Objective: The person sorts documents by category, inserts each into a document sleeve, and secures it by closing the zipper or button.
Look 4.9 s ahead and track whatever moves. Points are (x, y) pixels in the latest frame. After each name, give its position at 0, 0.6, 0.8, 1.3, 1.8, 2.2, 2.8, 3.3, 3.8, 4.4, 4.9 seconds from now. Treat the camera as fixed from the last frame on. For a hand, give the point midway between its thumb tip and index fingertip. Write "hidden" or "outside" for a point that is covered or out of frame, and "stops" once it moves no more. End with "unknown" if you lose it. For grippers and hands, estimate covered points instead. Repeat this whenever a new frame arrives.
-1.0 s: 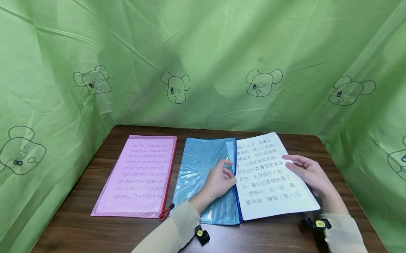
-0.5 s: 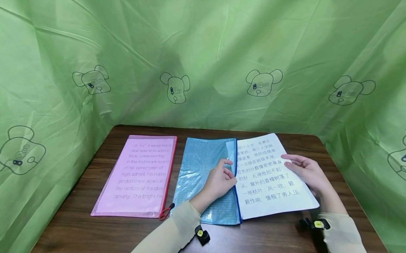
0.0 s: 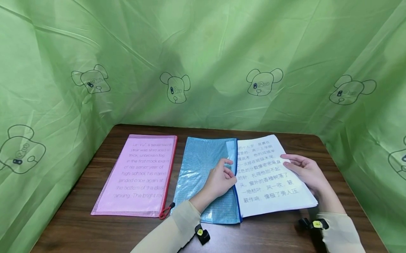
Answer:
white paper with Chinese text: (270, 174) (264, 172) (260, 171) (249, 173) (242, 178) (243, 178) (242, 180) (218, 151) (217, 152) (214, 159) (211, 159)
left hand: (234, 171) (234, 171) (233, 171) (234, 171) (234, 171) (234, 172) (236, 173) (238, 174) (239, 175) (240, 176) (238, 173)
right hand: (283, 161) (279, 161) (276, 160) (263, 161) (251, 166) (255, 169) (248, 171) (242, 173) stops

